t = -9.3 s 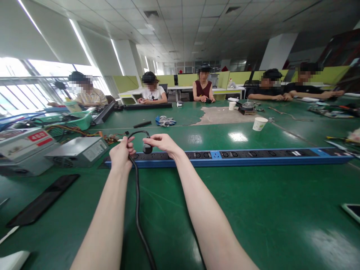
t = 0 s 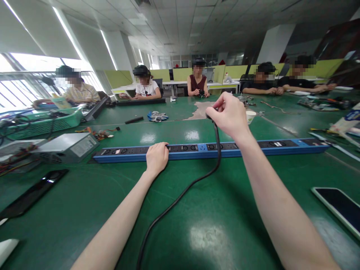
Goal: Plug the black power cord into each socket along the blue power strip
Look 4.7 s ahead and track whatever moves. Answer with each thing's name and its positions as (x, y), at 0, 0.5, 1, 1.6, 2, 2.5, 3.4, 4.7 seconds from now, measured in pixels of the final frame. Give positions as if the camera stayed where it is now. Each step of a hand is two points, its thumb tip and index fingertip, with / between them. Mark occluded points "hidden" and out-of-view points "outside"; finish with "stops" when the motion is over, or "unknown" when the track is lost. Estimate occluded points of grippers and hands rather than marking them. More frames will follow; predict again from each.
black power cord: (190, 186) (188, 192) (182, 195) (188, 191) (211, 192) (208, 193) (207, 193) (204, 193)
right hand: (211, 110)/(214, 108) (206, 141)/(209, 141) (201, 145)/(203, 142) (209, 130)/(212, 128) (238, 132)/(242, 130) (231, 140)/(233, 139) (233, 140)/(235, 139) (231, 144)/(232, 142)

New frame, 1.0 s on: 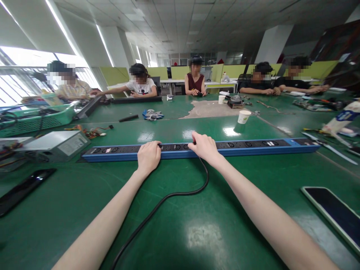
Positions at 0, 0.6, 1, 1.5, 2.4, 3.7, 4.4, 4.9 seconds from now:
black power cord: (172, 195) (177, 192) (201, 192) (199, 193) (198, 193) (195, 193) (209, 184) (216, 192)
right hand: (192, 144)/(195, 141) (199, 128)/(203, 127) (229, 131)/(233, 129) (222, 139)/(225, 138) (224, 139)/(227, 138) (222, 143)/(224, 141) (248, 115)/(249, 112) (256, 139)/(246, 134)

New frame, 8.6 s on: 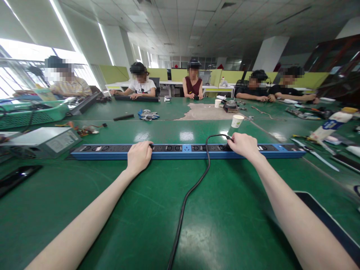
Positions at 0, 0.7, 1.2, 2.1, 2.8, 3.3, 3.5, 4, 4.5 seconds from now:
black power cord: (195, 187) (196, 181) (208, 184) (227, 190) (226, 191) (262, 191) (262, 191) (261, 192) (266, 193)
right hand: (229, 140)/(234, 142) (237, 124)/(242, 123) unknown

